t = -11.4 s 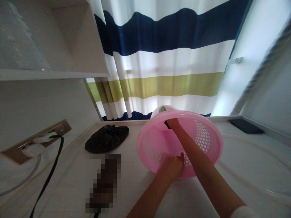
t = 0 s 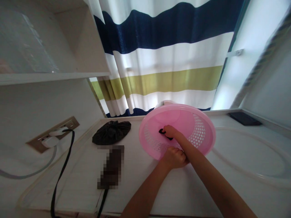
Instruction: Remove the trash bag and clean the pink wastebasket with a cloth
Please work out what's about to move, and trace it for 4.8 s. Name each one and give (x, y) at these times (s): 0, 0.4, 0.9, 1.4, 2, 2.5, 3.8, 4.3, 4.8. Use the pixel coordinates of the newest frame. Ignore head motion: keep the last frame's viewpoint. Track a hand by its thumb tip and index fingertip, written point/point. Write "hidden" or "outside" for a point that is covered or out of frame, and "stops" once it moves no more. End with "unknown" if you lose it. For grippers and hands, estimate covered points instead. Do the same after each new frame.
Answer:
black cloth: (164, 133) (162, 134) (163, 135) (165, 137) (163, 140) (179, 147) (170, 150) (169, 151) (151, 138)
left hand: (188, 159)/(182, 158) (161, 147)/(162, 143) (149, 143)/(147, 135) (150, 144)/(148, 138) (150, 144)/(148, 138) (150, 144)/(149, 138) (150, 145)/(149, 138) (150, 144)/(149, 138) (149, 144)/(144, 133)
right hand: (163, 132)/(163, 132) (163, 134)/(163, 135) (163, 139)/(162, 135) (167, 137)/(163, 138) (163, 141)/(164, 141) (170, 147)/(169, 148) (163, 146)/(163, 146) (161, 146)/(160, 146) (153, 131)/(152, 125)

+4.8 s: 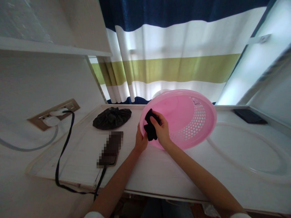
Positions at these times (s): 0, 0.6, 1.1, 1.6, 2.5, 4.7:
pink plastic wastebasket: (178, 119) (180, 118) (177, 119) (181, 118) (181, 118) (169, 116)
black cloth: (151, 125) (157, 122) (153, 142) (166, 147) (170, 122) (152, 103)
left hand: (148, 131)/(144, 121) (148, 131)/(141, 120) (150, 134)/(144, 123) (156, 140)/(148, 125) (155, 139)/(148, 124) (147, 133)/(147, 128)
right hand: (153, 119)/(153, 112) (160, 115)/(161, 103) (149, 133)/(146, 133) (158, 136)/(155, 137) (174, 126)/(171, 121) (150, 106)/(149, 104)

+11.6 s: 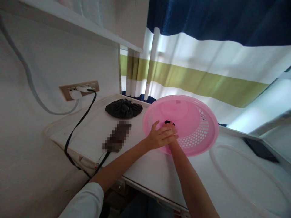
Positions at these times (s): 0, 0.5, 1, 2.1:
pink plastic wastebasket: (181, 124) (181, 124) (182, 123) (186, 128)
left hand: (170, 138)/(176, 138) (155, 121)/(143, 107) (151, 126)/(155, 119) (159, 129)/(157, 119)

